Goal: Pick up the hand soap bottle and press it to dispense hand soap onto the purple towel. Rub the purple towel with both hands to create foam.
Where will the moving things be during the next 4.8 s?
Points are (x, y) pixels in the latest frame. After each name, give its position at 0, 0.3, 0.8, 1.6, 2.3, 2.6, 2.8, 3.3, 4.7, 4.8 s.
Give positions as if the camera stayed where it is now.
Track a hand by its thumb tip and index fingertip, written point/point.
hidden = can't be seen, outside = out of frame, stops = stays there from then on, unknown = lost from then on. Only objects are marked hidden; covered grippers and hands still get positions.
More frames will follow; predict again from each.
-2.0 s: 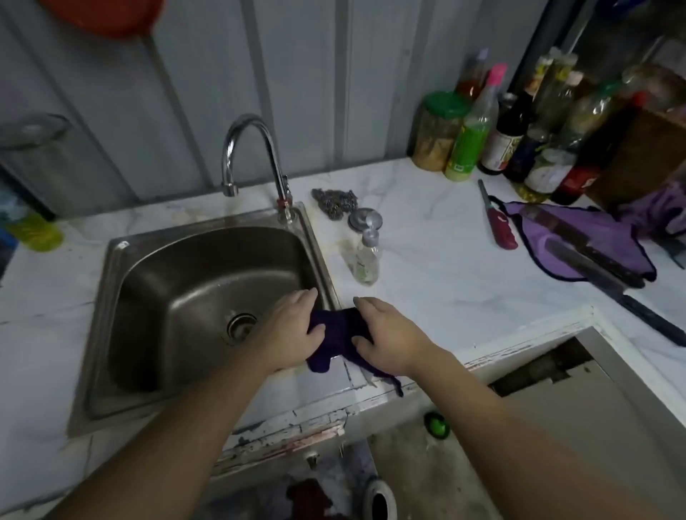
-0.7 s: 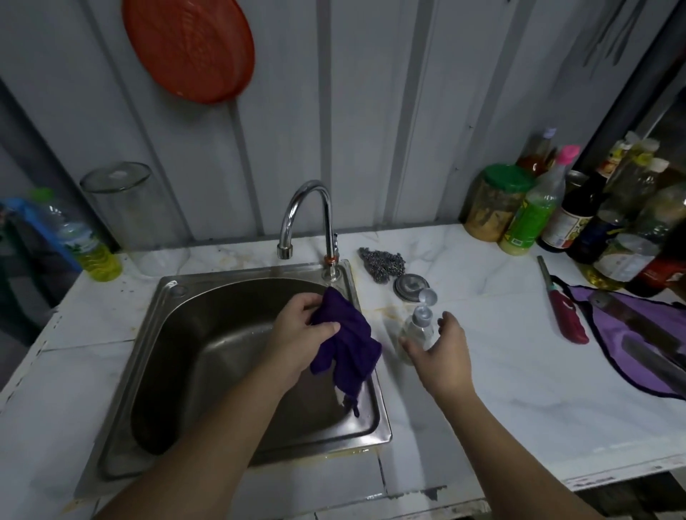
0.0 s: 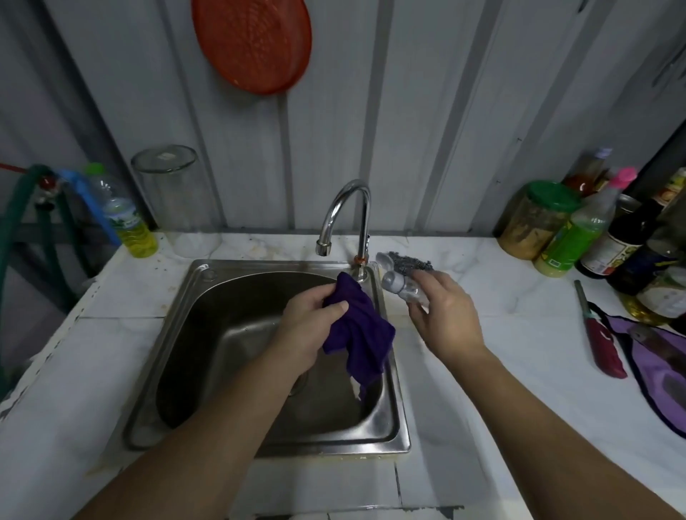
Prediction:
dark purple towel: (359, 327) (344, 329) (338, 332) (329, 331) (328, 330) (326, 331) (328, 333) (331, 335) (277, 320) (277, 312)
small clear hand soap bottle: (409, 288) (380, 279) (348, 272) (336, 266) (341, 265) (397, 284) (419, 321) (424, 351) (411, 352) (411, 352)
left hand: (346, 308)/(346, 283) (330, 308)/(329, 277) (318, 310)/(322, 285) (307, 307)/(311, 280) (307, 308)/(310, 277) (307, 309)/(310, 278) (309, 312)/(312, 282) (311, 313)/(314, 283) (258, 275)/(274, 291) (255, 268)/(275, 289)
right hand: (414, 305)/(411, 278) (409, 280)/(387, 261) (365, 253)/(357, 255) (352, 243)/(349, 248) (365, 253)/(347, 243) (387, 295)/(395, 272) (408, 330)/(420, 314) (414, 352)/(427, 347) (267, 315)/(269, 315) (253, 308)/(269, 322)

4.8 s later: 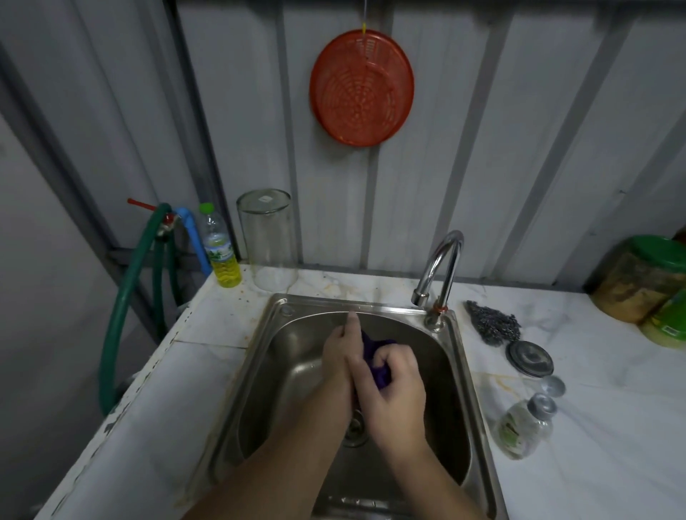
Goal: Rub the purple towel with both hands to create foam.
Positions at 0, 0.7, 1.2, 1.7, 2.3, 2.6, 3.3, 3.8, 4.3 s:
dark purple towel: (374, 361) (376, 380) (367, 384) (380, 385) (382, 374) (390, 383) (375, 365) (371, 375) (377, 380)
left hand: (349, 311)/(366, 334) (365, 328)/(382, 352) (341, 297)/(362, 312) (356, 329)/(374, 350) (364, 310)/(382, 343) (374, 307)/(390, 355) (355, 306)/(367, 324) (359, 318)/(375, 337) (367, 314)/(380, 333)
right hand: (358, 356)/(372, 373) (392, 336)/(385, 363) (375, 345)/(370, 326) (391, 342)/(396, 366) (397, 330)/(388, 357) (415, 339)/(402, 354) (381, 357)/(381, 357) (373, 343)/(374, 374) (387, 330)/(384, 362)

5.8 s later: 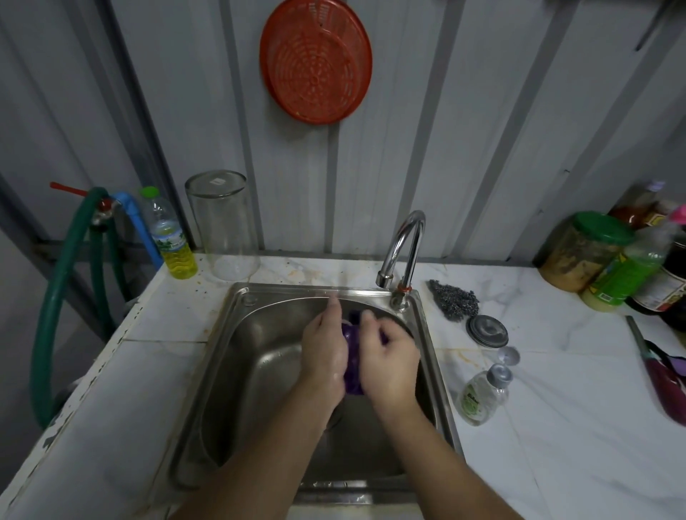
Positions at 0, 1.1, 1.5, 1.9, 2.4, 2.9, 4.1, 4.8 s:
dark purple towel: (352, 357) (332, 354) (337, 354) (357, 356) (352, 331) (353, 361) (341, 372) (341, 379)
left hand: (334, 298)/(356, 323) (327, 303)/(336, 329) (326, 305)/(340, 327) (348, 303)/(361, 320) (322, 305)/(357, 322) (357, 326)/(364, 337) (339, 325)/(344, 340) (348, 347)/(348, 354)
right hand: (365, 314)/(364, 345) (344, 330)/(343, 363) (352, 324)/(352, 358) (369, 321)/(359, 338) (363, 320)/(368, 306) (359, 320)/(365, 348) (358, 330)/(342, 359) (357, 333)/(353, 367)

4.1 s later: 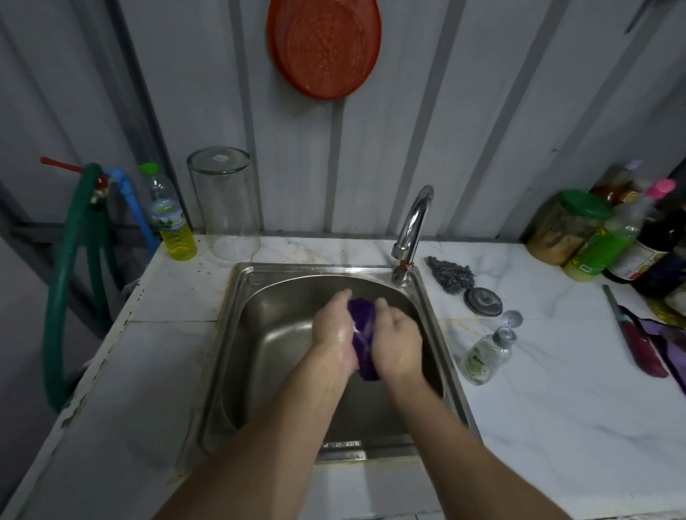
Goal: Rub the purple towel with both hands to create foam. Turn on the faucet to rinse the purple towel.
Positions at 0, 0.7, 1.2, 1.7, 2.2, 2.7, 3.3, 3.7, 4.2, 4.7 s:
dark purple towel: (363, 338) (363, 344) (360, 331) (361, 342) (362, 338) (347, 319) (384, 321) (398, 297) (399, 287) (398, 286)
left hand: (358, 295)/(364, 308) (367, 315)/(369, 321) (352, 290)/(373, 307) (361, 314)/(362, 324) (361, 301)/(369, 310) (351, 304)/(352, 314) (373, 290)/(396, 305) (390, 279)/(388, 283) (389, 270)/(396, 268) (384, 266)/(393, 266)
right hand: (379, 298)/(364, 325) (378, 300)/(375, 332) (388, 298)/(377, 314) (382, 293)/(376, 322) (378, 293)/(372, 319) (353, 303)/(349, 331) (402, 270)/(391, 291) (459, 249)/(447, 249) (449, 254)/(414, 229) (434, 251)/(405, 237)

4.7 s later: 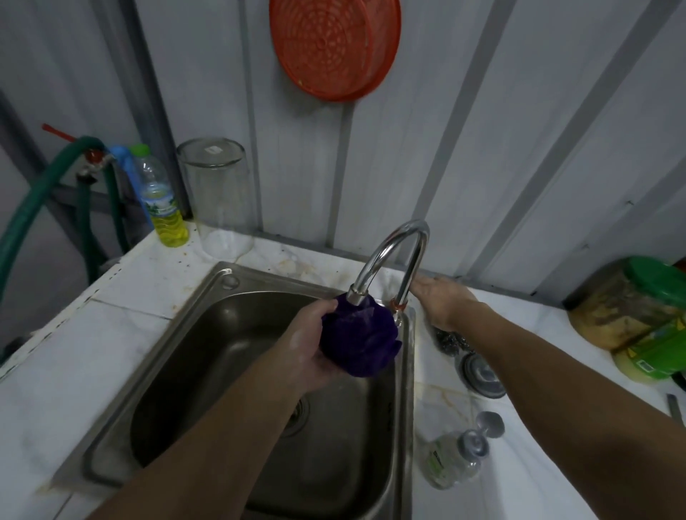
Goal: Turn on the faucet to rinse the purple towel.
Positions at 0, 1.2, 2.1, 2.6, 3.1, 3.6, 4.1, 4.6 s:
dark purple towel: (359, 336) (330, 349) (355, 337) (333, 350) (359, 336) (330, 376) (325, 350) (338, 360)
left hand: (345, 309)/(362, 309) (319, 326)/(338, 334) (322, 300)/(333, 323) (326, 301)/(333, 321) (340, 301)/(339, 317) (317, 306)/(328, 320) (317, 336)/(331, 321) (343, 395)/(341, 386)
right hand: (431, 299)/(402, 274) (318, 347)/(357, 314) (335, 318)/(332, 330) (341, 323)/(342, 323) (339, 315)/(339, 316) (333, 322)/(324, 324) (332, 334)/(344, 315) (333, 317)/(333, 319)

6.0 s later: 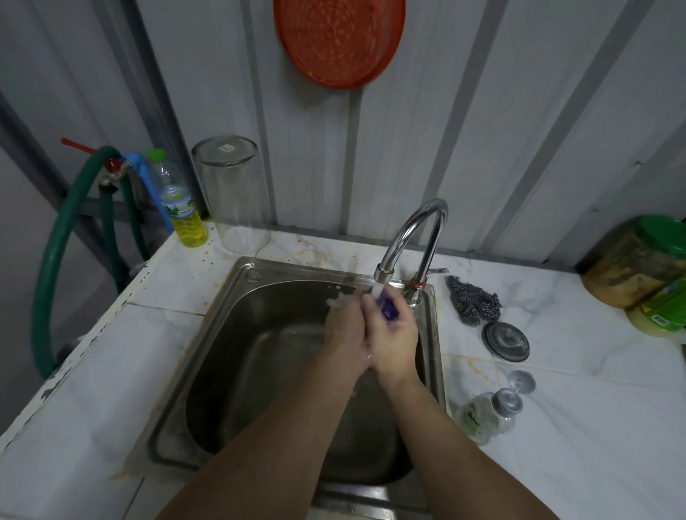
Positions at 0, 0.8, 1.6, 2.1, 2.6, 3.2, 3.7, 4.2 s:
dark purple towel: (386, 309) (360, 328) (371, 340) (351, 331) (363, 334) (368, 331) (352, 318) (351, 323)
left hand: (365, 290)/(374, 302) (337, 284)/(346, 298) (369, 305)/(381, 311) (329, 293)/(341, 314) (352, 287)/(370, 303) (342, 294)/(356, 315) (349, 308)/(363, 316) (346, 287)/(354, 293)
right hand: (363, 298)/(371, 288) (388, 310)/(386, 303) (377, 293)/(371, 307) (324, 339)/(333, 332) (376, 294)/(370, 306) (391, 307)/(394, 288) (336, 303)/(339, 316) (353, 302)/(350, 304)

